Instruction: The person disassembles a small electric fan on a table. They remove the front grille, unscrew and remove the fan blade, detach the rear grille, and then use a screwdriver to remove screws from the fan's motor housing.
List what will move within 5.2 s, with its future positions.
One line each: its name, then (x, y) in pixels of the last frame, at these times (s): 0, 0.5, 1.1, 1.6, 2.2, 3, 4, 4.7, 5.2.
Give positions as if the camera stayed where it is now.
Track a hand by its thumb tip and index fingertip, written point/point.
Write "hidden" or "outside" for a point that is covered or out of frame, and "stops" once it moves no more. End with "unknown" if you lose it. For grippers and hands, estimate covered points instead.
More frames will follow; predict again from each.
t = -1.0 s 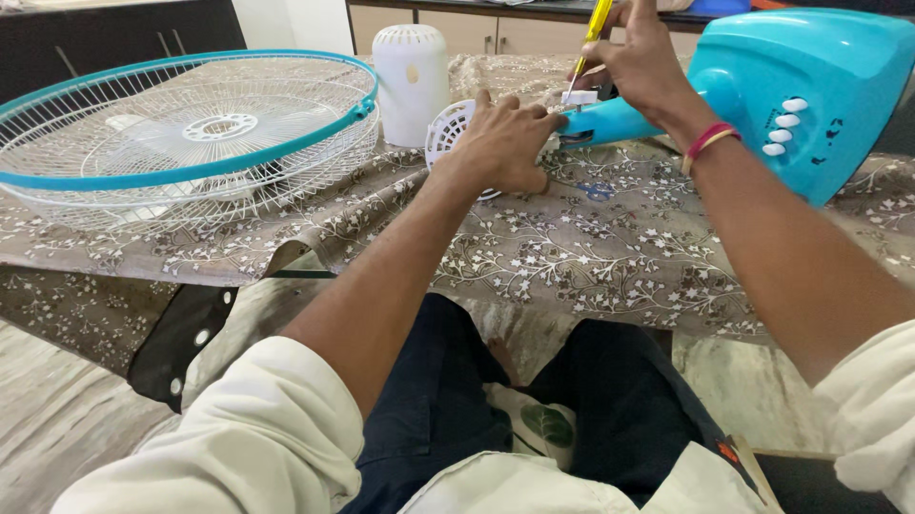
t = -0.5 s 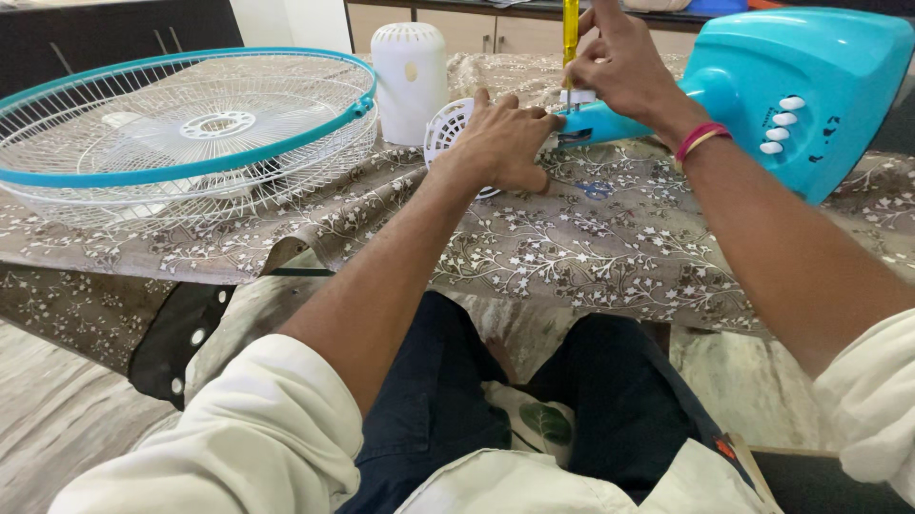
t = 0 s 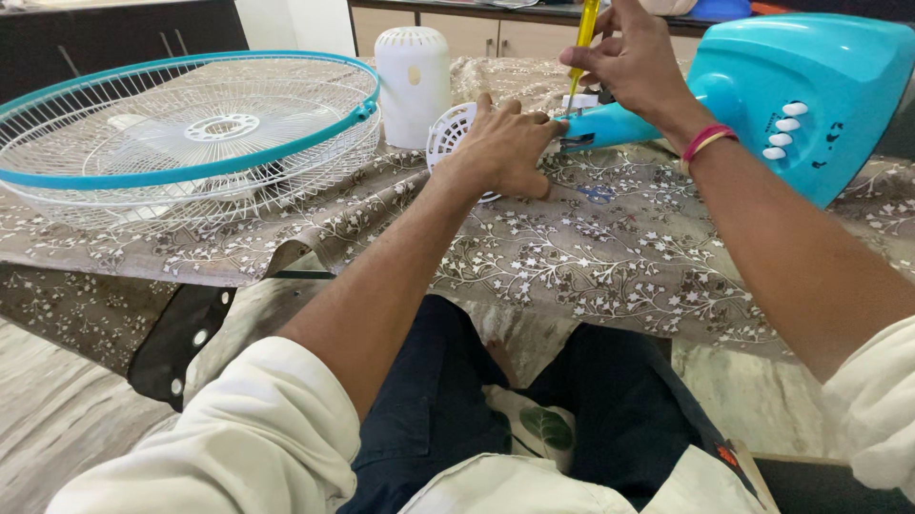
right hand: (565, 53)/(586, 5) (562, 44)/(554, 8) (560, 48)/(560, 8) (558, 43)/(562, 13) (572, 36)/outside (573, 51)/(569, 11) (573, 47)/(578, 7) (565, 49)/(572, 9) (570, 46)/outside

